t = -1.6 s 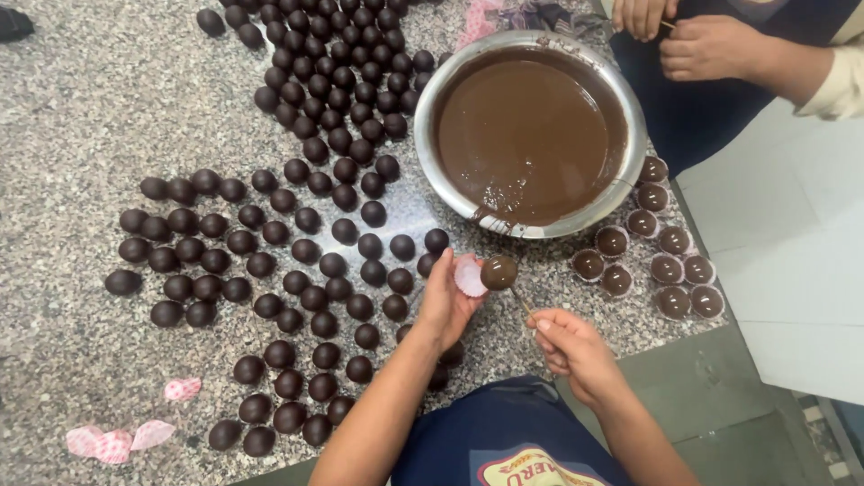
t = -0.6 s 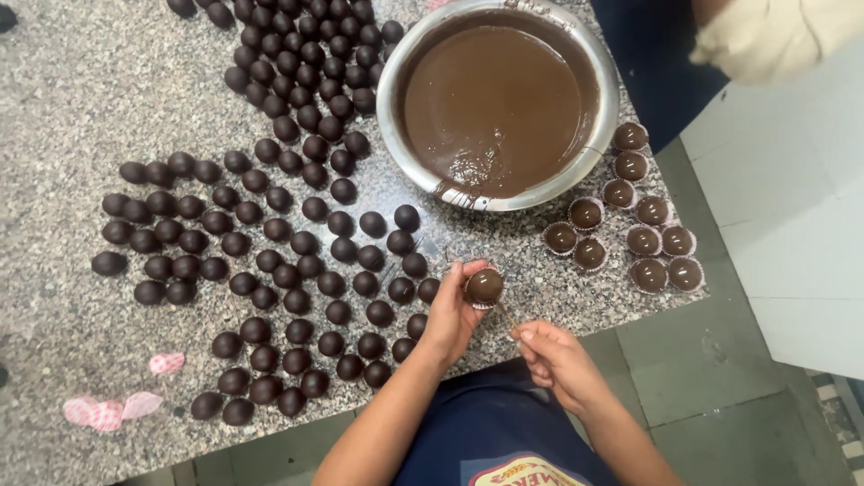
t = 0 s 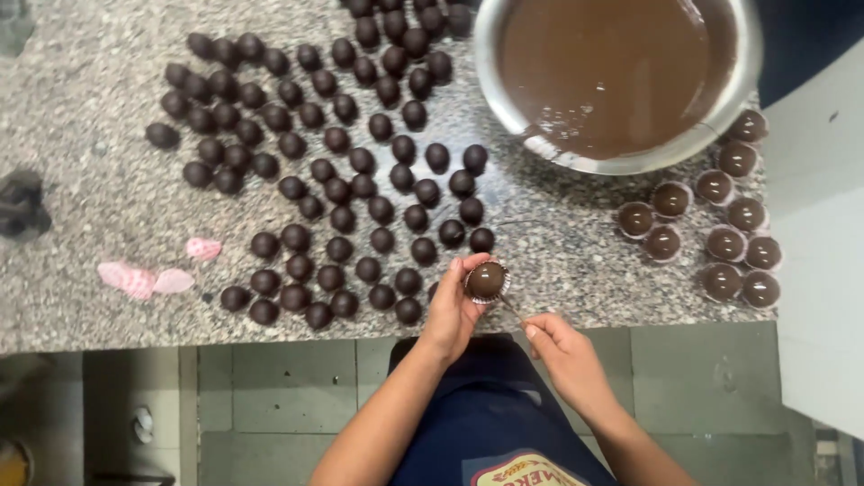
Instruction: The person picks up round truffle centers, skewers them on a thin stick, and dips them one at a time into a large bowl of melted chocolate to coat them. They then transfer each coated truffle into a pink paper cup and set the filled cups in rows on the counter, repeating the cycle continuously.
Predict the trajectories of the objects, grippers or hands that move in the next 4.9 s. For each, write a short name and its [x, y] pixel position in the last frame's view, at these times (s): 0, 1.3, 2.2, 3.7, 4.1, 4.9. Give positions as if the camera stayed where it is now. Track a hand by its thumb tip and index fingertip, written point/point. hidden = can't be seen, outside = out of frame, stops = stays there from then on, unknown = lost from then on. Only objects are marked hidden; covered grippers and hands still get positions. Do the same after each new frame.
thin wooden skewer: [513, 312] outside outside outside outside [93, 269]
round chocolate truffle: [485, 279] outside outside outside outside outside
pink paper cup: [486, 283] outside outside outside outside outside
left hand: [454, 262]/[486, 258] outside outside outside outside outside
right hand: [531, 330]/[525, 331] outside outside outside outside [93, 303]/[113, 299]

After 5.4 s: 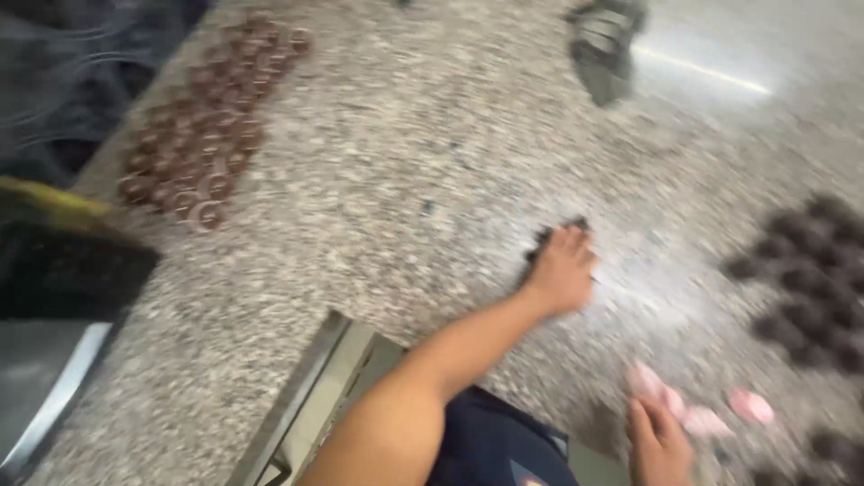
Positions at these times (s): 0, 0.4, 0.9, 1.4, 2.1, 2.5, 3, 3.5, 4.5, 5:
thin wooden skewer: [602, 339] [661, 374] [602, 365] [570, 397] [573, 333] [572, 351] [611, 358] [681, 422] outside [774, 473]
small dark brown rag: [560, 246] [571, 294] [564, 332] [463, 214] [307, 255] [354, 145] [503, 249] [461, 242] stops
left hand: [587, 278]/[590, 249] [597, 297]/[589, 278] [566, 312]/[584, 317] [483, 203]/[460, 194] [316, 246]/[296, 234] [353, 141]/[342, 136] [508, 263]/[514, 255] outside outside unknown
right hand: [636, 406]/[634, 401] [671, 422]/[660, 411] [618, 401]/[605, 394] [577, 431]/[572, 434] [576, 368]/[571, 366] [575, 392]/[571, 389] [605, 383]/[601, 383] [702, 459]/[689, 451] outside outside

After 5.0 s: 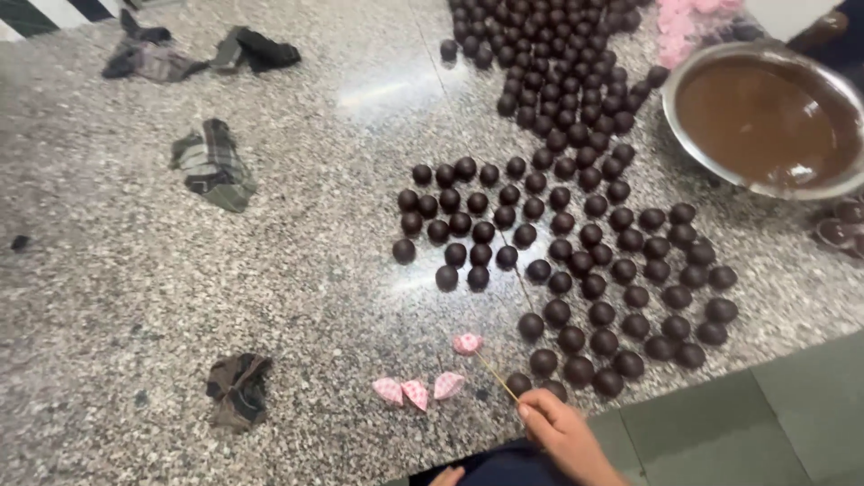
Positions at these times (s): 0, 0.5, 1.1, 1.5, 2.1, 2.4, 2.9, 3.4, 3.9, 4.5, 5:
thin wooden skewer: [498, 378] [508, 361] [566, 326] [575, 323] [708, 320] [809, 297] [803, 263] [811, 252] [774, 239] [814, 221] outside
pink paper cup: [448, 385] [448, 385] [448, 385] [490, 361] [511, 329] [625, 311] [768, 263] [782, 255] [775, 255] [763, 221] [669, 279]
round chocolate truffle: [683, 213] [683, 213] [683, 213] [683, 213] [683, 213] [683, 213] [683, 213] [814, 197] [797, 199] [847, 172] outside
right hand: [523, 413]/[519, 413] [531, 391]/[528, 391] [589, 356]/[585, 358] [597, 353]/[594, 355] [731, 358]/[721, 352] [845, 324]/[831, 323] [842, 280]/[822, 277] [840, 260]/[818, 257] [796, 250]/[777, 250] [843, 228]/[818, 228] outside

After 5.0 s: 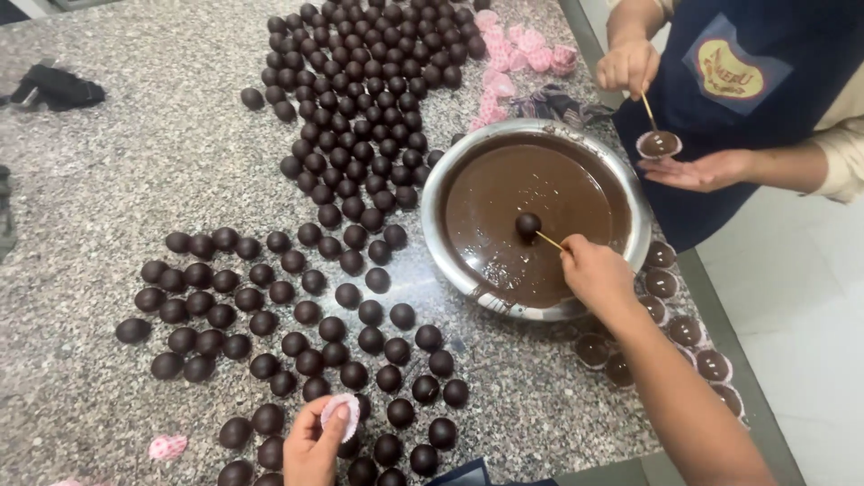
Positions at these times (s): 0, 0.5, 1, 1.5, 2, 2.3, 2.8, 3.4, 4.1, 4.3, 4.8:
thin wooden skewer: [549, 240] [546, 241] [555, 249] [558, 255] [561, 258] [572, 259] [574, 263] [562, 278] [556, 279] [564, 279] [554, 289]
pink paper cup: [342, 416] [335, 431] [337, 433] [340, 431] [346, 428] [356, 429] [376, 424] [376, 429] [380, 425] stops
round chocolate truffle: [528, 225] [531, 232] [535, 237] [541, 241] [534, 238] [544, 231] [544, 232] [530, 251] [529, 256] [536, 251] [526, 262]
left hand: [341, 413]/[340, 401] [336, 428]/[335, 415] [338, 430]/[338, 419] [342, 427]/[341, 414] [348, 424]/[348, 411] [355, 423]/[352, 405] [371, 413]/[378, 400] [375, 418]/[380, 408] [379, 414]/[387, 404] stops
right hand: [564, 254]/[565, 249] [565, 255]/[563, 249] [569, 255]/[575, 256] [571, 258]/[578, 261] [576, 270]/[577, 267] [585, 275]/[588, 270] [587, 280]/[590, 272] [575, 290]/[578, 284] [573, 295]/[576, 289] [574, 296]/[577, 291] [566, 301]/[570, 295]

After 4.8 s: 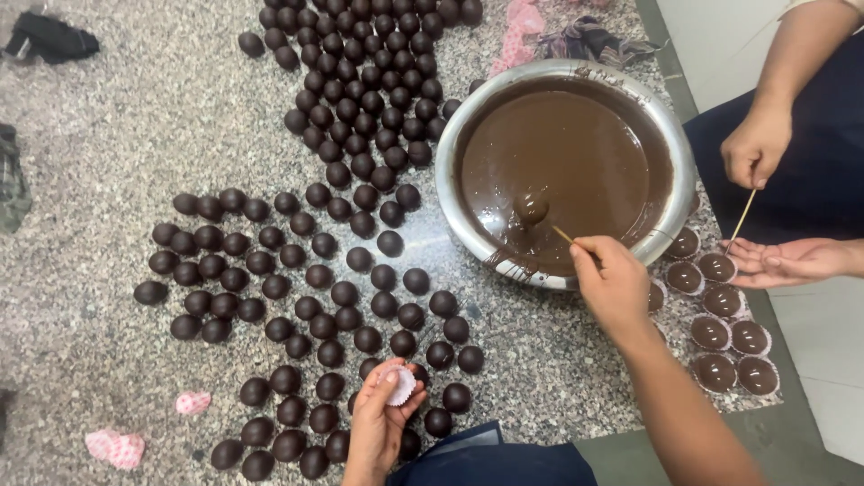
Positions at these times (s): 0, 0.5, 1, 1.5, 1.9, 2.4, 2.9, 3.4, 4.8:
thin wooden skewer: [563, 235] [557, 238] [548, 232] [539, 232] [539, 245] [515, 304] [474, 387] [466, 398] outside
pink paper cup: [398, 385] [402, 386] [405, 390] [410, 390] [414, 384] [426, 360] [429, 372] [426, 398] outside
round chocolate truffle: [531, 207] [526, 211] [519, 211] [507, 213] [502, 222] [479, 287] [438, 370] [424, 395] outside
left hand: [390, 373]/[399, 361] [392, 374]/[402, 362] [395, 380]/[404, 368] [399, 378]/[409, 366] [403, 374]/[412, 362] [414, 362]/[424, 341] [401, 361]/[436, 350] [384, 389]/[417, 373] outside
right hand: [576, 247]/[579, 241] [572, 248]/[576, 241] [567, 245]/[570, 240] [559, 246]/[563, 238] [553, 258]/[557, 250] [534, 318]/[534, 309] [497, 399]/[496, 389] [485, 411]/[486, 403] outside

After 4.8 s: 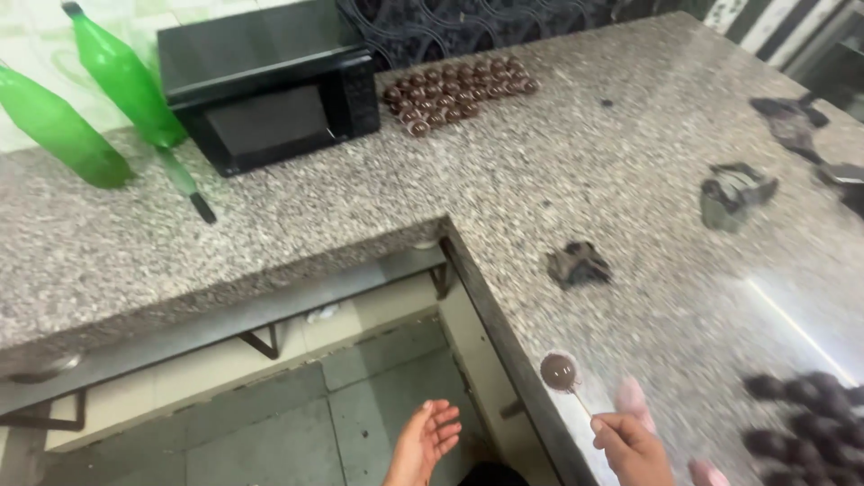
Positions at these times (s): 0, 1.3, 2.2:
thin wooden skewer: [582, 404] [479, 150] [465, 113]
pink paper cup: [559, 375] [475, 134] [458, 104]
round chocolate truffle: [558, 370] [475, 133] [458, 103]
left hand: [426, 404]/[445, 405] [455, 139]/[466, 142] [458, 106]/[469, 106]
right hand: [598, 426]/[595, 426] [483, 152]/[484, 156] [467, 118]/[471, 117]

